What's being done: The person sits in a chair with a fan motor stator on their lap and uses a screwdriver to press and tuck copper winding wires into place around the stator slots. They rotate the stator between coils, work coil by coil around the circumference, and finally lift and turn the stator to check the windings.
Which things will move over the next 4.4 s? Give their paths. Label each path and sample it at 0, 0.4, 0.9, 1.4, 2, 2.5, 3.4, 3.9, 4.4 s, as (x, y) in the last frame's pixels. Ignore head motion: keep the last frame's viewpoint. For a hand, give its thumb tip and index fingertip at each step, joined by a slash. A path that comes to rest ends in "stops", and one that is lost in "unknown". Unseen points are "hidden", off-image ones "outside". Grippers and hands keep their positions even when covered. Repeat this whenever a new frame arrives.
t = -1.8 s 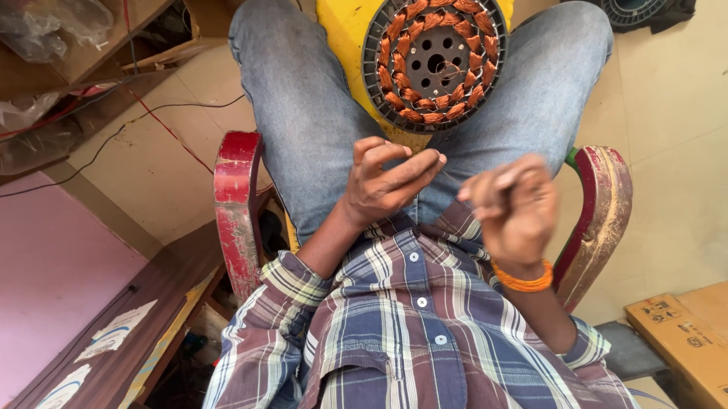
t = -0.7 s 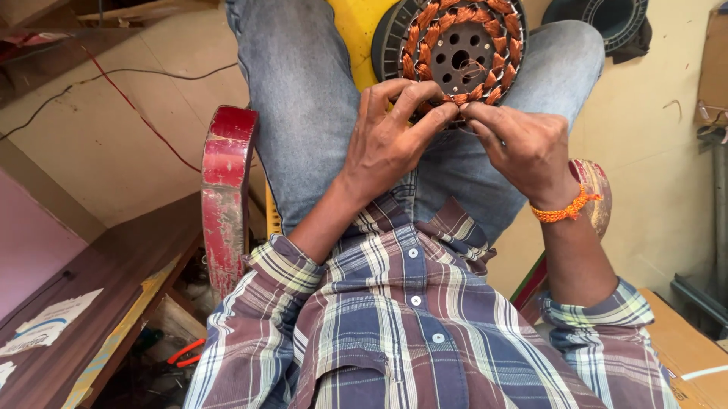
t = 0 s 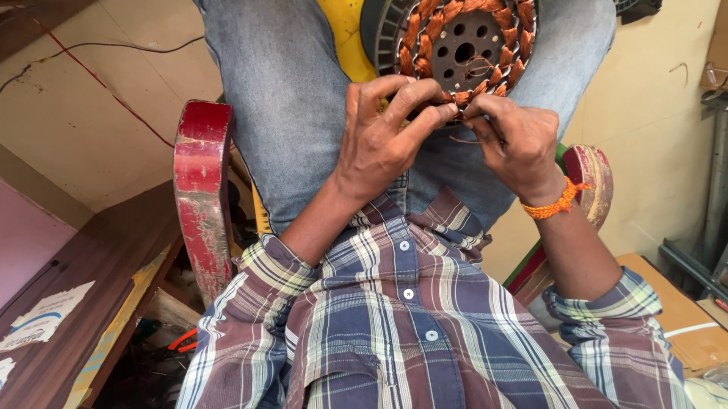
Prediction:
fan motor stator with copper windings: (466, 51) (467, 37) (462, 38) (463, 46) stops
left hand: (434, 119)/(449, 108) (440, 108)/(449, 95) (438, 103)/(449, 88) (448, 144)/(463, 130) (447, 152)/(453, 139) (464, 231)/(469, 218) (439, 165)/(447, 153) (426, 162)/(433, 145) (397, 156)/(401, 145)
right hand: (466, 115)/(475, 102) (471, 130)/(494, 104) (614, 205)/(577, 190) (552, 203)/(512, 213) (639, 154)/(581, 157) (446, 196)/(456, 173) (576, 218)/(539, 209) (563, 179)/(532, 180) (535, 189)/(512, 180)

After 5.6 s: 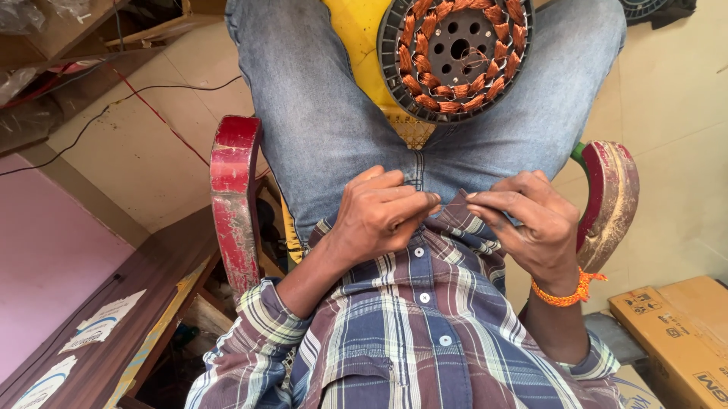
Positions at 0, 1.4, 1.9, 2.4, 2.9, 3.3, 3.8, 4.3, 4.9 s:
fan motor stator with copper windings: (461, 49) (461, 49) (447, 62) (497, 54) (475, 51) (448, 32) (451, 27) (453, 29) (464, 38)
left hand: (430, 210)/(433, 202) (424, 121)/(468, 24) (407, 126)/(502, 21) (458, 130)/outside (449, 129)/(423, 66) (422, 90)/(394, 42) (421, 77)/(395, 30) (428, 83)/(400, 36) (441, 95)/(409, 52)
right hand: (470, 206)/(476, 193) (581, 192)/(559, 194) (608, 138)/(587, 148) (561, 29)/(544, 28) (556, 21)/(527, 37) (592, 57)/(570, 60) (502, 121)/(505, 127) (475, 121)/(482, 127) (492, 135)/(500, 135)

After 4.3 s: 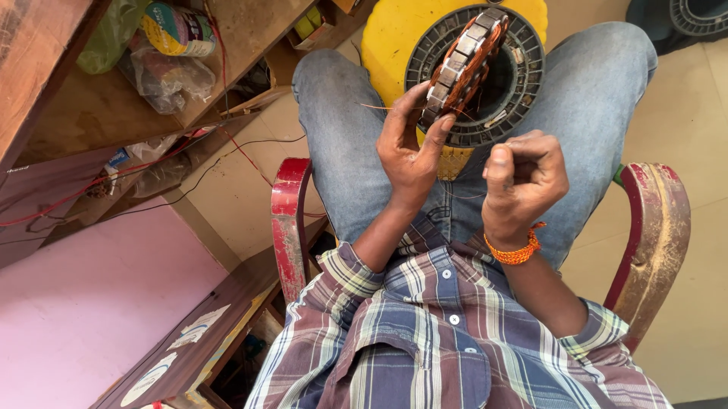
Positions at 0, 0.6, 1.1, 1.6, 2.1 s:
left hand: (453, 116)/(425, 79) (466, 125)/(432, 91) (433, 104)/(409, 86) stops
right hand: (498, 146)/(510, 151) (516, 158)/(530, 158) (498, 146)/(512, 153) (458, 140)/(480, 147) (453, 139)/(473, 146)

